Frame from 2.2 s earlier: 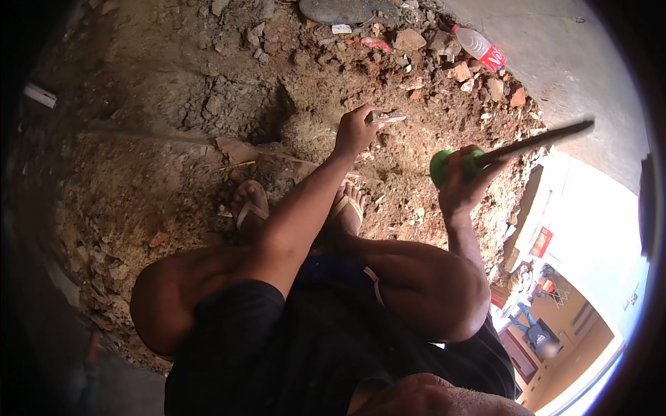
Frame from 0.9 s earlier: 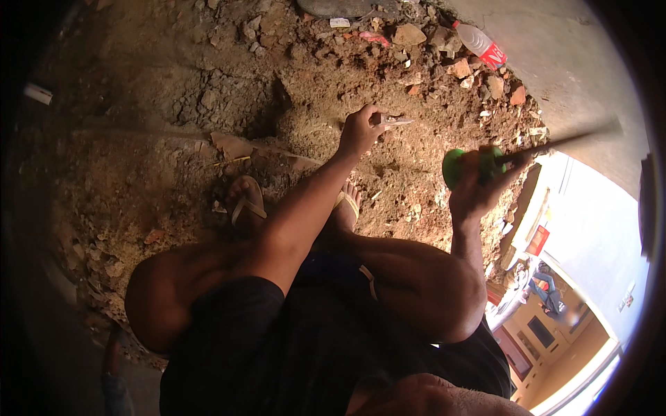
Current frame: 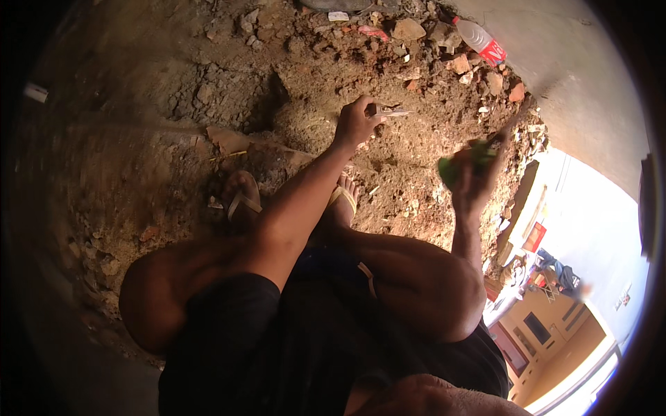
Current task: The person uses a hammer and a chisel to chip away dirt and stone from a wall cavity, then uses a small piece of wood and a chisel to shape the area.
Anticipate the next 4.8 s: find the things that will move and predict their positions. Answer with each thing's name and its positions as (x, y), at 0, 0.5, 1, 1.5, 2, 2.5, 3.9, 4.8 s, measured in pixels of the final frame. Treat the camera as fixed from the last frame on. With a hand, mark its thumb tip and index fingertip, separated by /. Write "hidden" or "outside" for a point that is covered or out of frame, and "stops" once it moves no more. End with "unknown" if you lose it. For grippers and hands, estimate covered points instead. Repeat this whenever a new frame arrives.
steel chisel with green grip and guard: (493, 142) (505, 149) (521, 160) (517, 184) (511, 169) (502, 178) (483, 155) (522, 173)
right hand: (462, 156)/(490, 135) (469, 155)/(497, 136) (484, 151)/(528, 147) (474, 160)/(510, 149) (471, 154)/(507, 151) (464, 166)/(487, 151) (451, 160)/(486, 151) (484, 155)/(520, 149)

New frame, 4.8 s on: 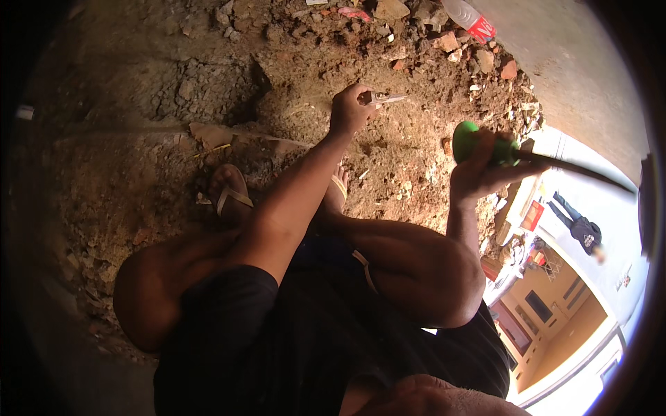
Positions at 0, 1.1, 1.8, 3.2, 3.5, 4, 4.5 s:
steel chisel with green grip and guard: (517, 154) (447, 127) (422, 112) (346, 106) (316, 117) (306, 104) (317, 79)
hatchet with wooden handle: (379, 100) (389, 98) (377, 94) (358, 139) (377, 139) (382, 135) (373, 121)
left hand: (376, 108)/(372, 93) (385, 106)/(380, 92) (377, 102)/(367, 90) (342, 119)/(345, 116) (328, 117)/(328, 116) (314, 97)/(314, 102) (322, 71)/(322, 72)
right hand: (476, 135)/(514, 129) (436, 153)/(451, 130) (409, 141)/(425, 109) (348, 164)/(342, 143) (365, 161)/(368, 146) (369, 145)/(371, 138) (364, 128)/(371, 113)

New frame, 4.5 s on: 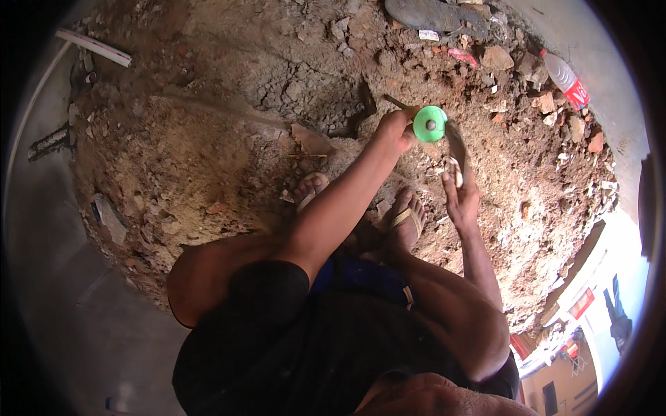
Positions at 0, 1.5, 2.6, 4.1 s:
steel chisel with green grip and guard: (412, 114) (413, 98) (411, 98) (401, 97)
hatchet with wooden handle: (457, 168) (482, 160) (473, 134) (472, 115)
left hand: (417, 107)/(418, 108) (419, 87)/(419, 90) (414, 87)/(412, 87) (410, 86)/(408, 86)
right hand: (447, 174)/(456, 160) (477, 157)/(482, 144) (459, 155)/(462, 137) (459, 148)/(461, 130)

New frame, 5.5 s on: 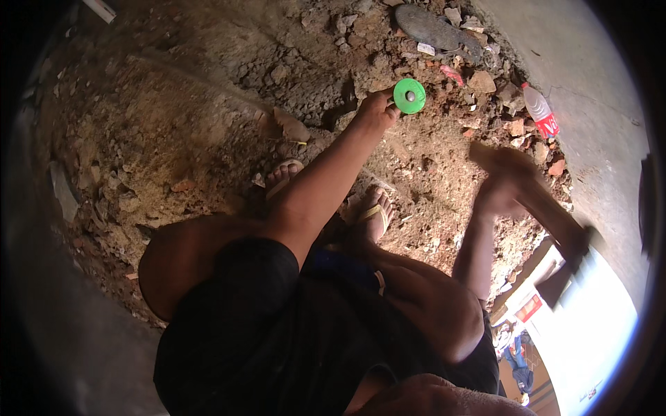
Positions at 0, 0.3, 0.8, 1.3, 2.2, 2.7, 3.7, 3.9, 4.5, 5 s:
steel chisel with green grip and guard: (391, 96) (389, 97) (389, 97) (396, 99) (402, 102) (402, 100) (404, 101) (393, 100) stops
hatchet with wooden handle: (541, 206) (497, 129) (484, 128) (485, 128) (445, 139) (451, 144) (443, 139) (563, 194) (554, 210) (554, 205)
right hand: (482, 151)/(487, 146) (464, 146)/(466, 136) (461, 148)/(461, 139) (456, 146)/(457, 134) (428, 151)/(431, 143) (433, 159)/(434, 152) (426, 154)/(426, 151) (521, 157)/(527, 148) (500, 150)/(499, 152) (513, 159)/(518, 153)

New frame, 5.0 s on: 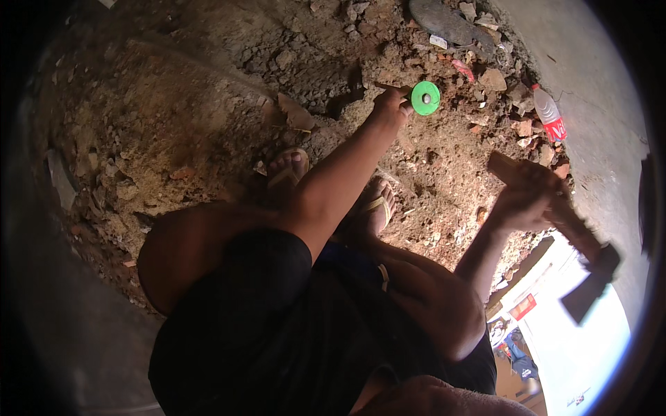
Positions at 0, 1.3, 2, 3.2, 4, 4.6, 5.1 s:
hatchet with wooden handle: (562, 216) (478, 127) (545, 216) (523, 162) (431, 140) (456, 131) (449, 134)
right hand: (526, 164)/(531, 158) (452, 147)/(455, 137) (504, 165)/(503, 162) (489, 155)/(491, 147) (456, 160)/(459, 156) (441, 148)/(440, 144) (431, 149)/(436, 144)

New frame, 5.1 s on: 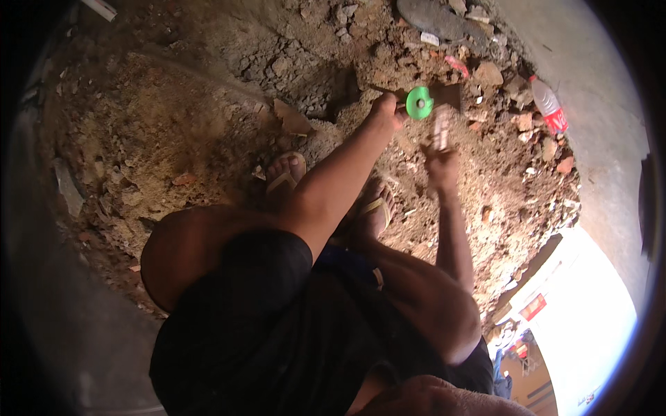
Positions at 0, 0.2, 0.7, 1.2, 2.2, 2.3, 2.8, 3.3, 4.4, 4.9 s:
steel chisel with green grip and guard: (400, 98) (395, 98) (394, 97) (400, 98) (410, 102) (407, 95) (407, 94) (356, 93) (367, 88) (363, 98)
hatchet with wooden handle: (441, 130) (557, 192) (536, 188) (448, 146) (459, 167) (452, 163) (447, 174) (432, 177) (592, 217) (496, 188)
left hand: (401, 91)/(401, 93) (397, 92)/(395, 92) (394, 91)/(397, 92) (409, 85)/(421, 85) (423, 82)/(439, 82) (415, 88)/(425, 89) (411, 90)/(412, 95) (373, 83)/(380, 85) (381, 74)/(385, 72) (372, 82)/(381, 80)
right hand: (424, 147)/(429, 142) (514, 156)/(515, 153) (492, 159)/(497, 149) (424, 157)/(426, 154) (438, 175)/(439, 171) (432, 176)/(433, 172) (428, 186)/(425, 183) (414, 188)/(412, 185) (586, 199)/(594, 176) (496, 160)/(490, 148)

